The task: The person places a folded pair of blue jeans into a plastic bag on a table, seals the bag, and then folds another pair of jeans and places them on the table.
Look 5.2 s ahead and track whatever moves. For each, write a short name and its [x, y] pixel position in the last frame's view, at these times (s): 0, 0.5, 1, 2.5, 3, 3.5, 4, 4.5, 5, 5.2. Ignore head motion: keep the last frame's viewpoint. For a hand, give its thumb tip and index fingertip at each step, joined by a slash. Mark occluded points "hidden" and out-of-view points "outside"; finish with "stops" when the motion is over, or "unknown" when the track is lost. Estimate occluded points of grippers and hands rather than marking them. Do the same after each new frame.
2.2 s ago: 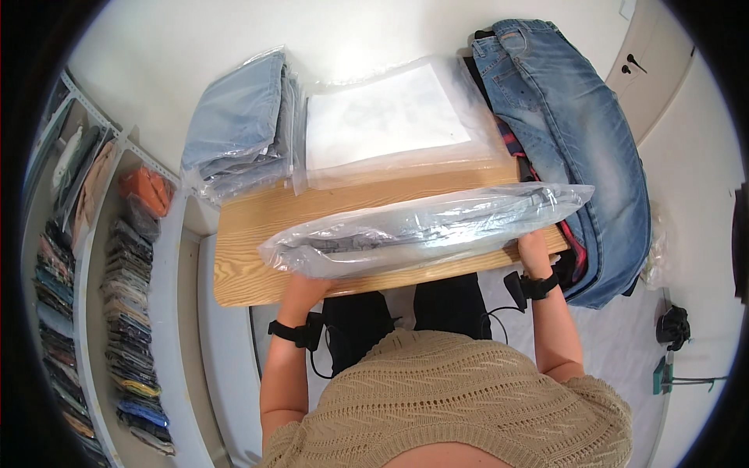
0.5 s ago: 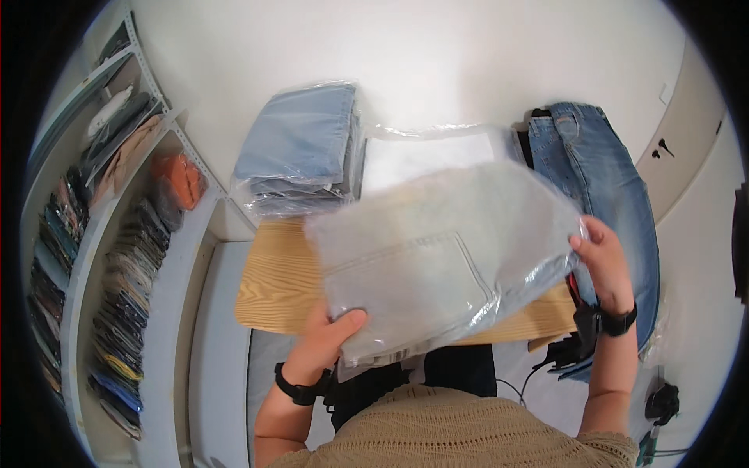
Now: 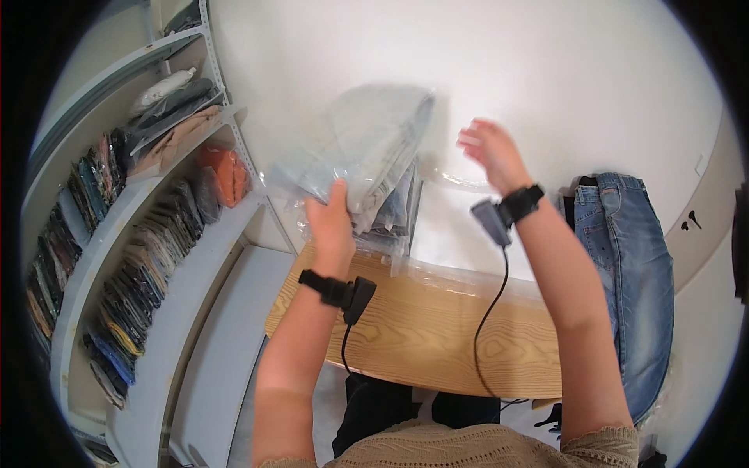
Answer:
faded blue jeans: [638, 263] [638, 263] [638, 263] [653, 286] [665, 283] [632, 337] [605, 353] [595, 346] [563, 362] [548, 367]
left hand: [341, 183]/[333, 179] [365, 176]/[352, 186] [359, 181]/[343, 178] [376, 294]/[362, 272] [385, 305]/[377, 283] [508, 334]/[512, 308] [546, 326]/[535, 307] [571, 319]/[570, 319] [533, 289]/[535, 269] [491, 342]/[483, 329]
right hand: [477, 128]/[476, 121] [464, 238]/[457, 227] [577, 283]/[570, 259] [631, 274]/[624, 272] [665, 264]/[664, 259] [682, 398]/[682, 390] [635, 383]/[631, 385] [648, 334]/[644, 339] [670, 348]/[664, 342] [649, 362]/[645, 350]

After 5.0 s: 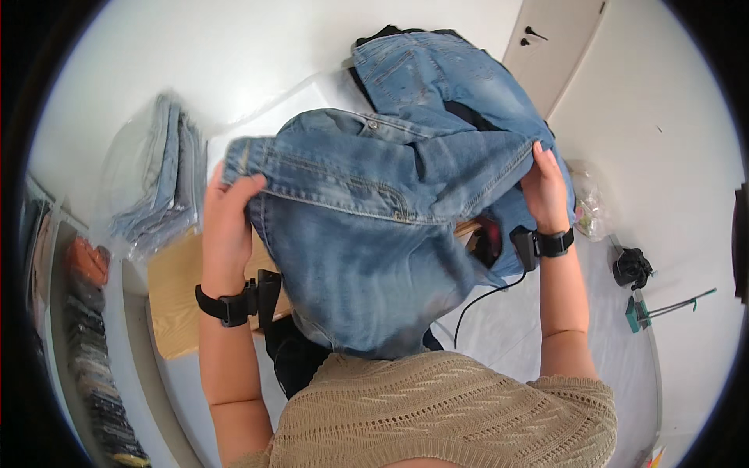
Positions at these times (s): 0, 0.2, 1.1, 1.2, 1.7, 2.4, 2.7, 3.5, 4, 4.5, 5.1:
faded blue jeans: [386, 216] [381, 231] [387, 224] [368, 220] [310, 288] [299, 303] [295, 301] [281, 229] [285, 207] [282, 238] [267, 268]
left hand: [262, 169]/[263, 149] [297, 241]/[294, 233] [313, 216]/[315, 203] [273, 218]/[274, 208] [146, 316]/[151, 307] [163, 329]/[166, 317] [164, 331]/[160, 315] [174, 336]/[163, 323] [173, 333]/[164, 322] [173, 330]/[163, 318] [168, 324]/[169, 315]
right hand: [540, 141]/[527, 138] [520, 166]/[506, 156] [474, 198]/[469, 190] [467, 198]/[462, 187] [400, 298]/[386, 288] [417, 291]/[414, 286] [522, 266]/[522, 258] [386, 124]/[378, 106] [469, 154]/[469, 154] [529, 80]/[526, 79] [325, 336]/[314, 308]

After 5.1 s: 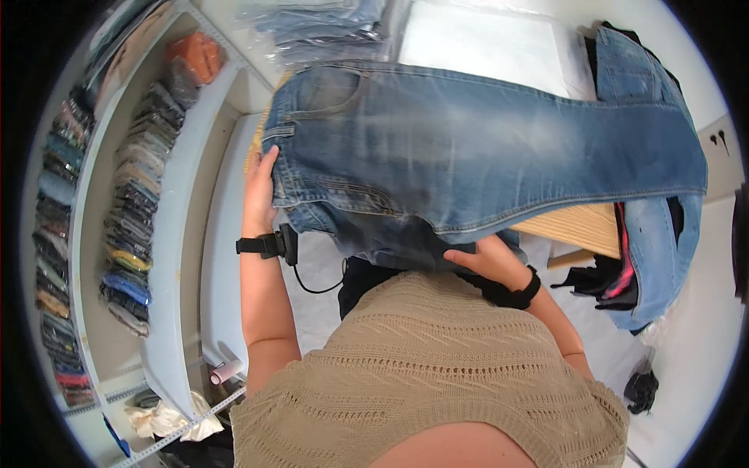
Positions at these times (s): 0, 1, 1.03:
faded blue jeans: [456, 158] [436, 157] [434, 158]
left hand: [275, 146]/[279, 139] [262, 172]/[248, 171] [259, 178]/[246, 178]
right hand: [448, 255]/[451, 221] [494, 167]/[480, 168] [492, 166]/[479, 168]

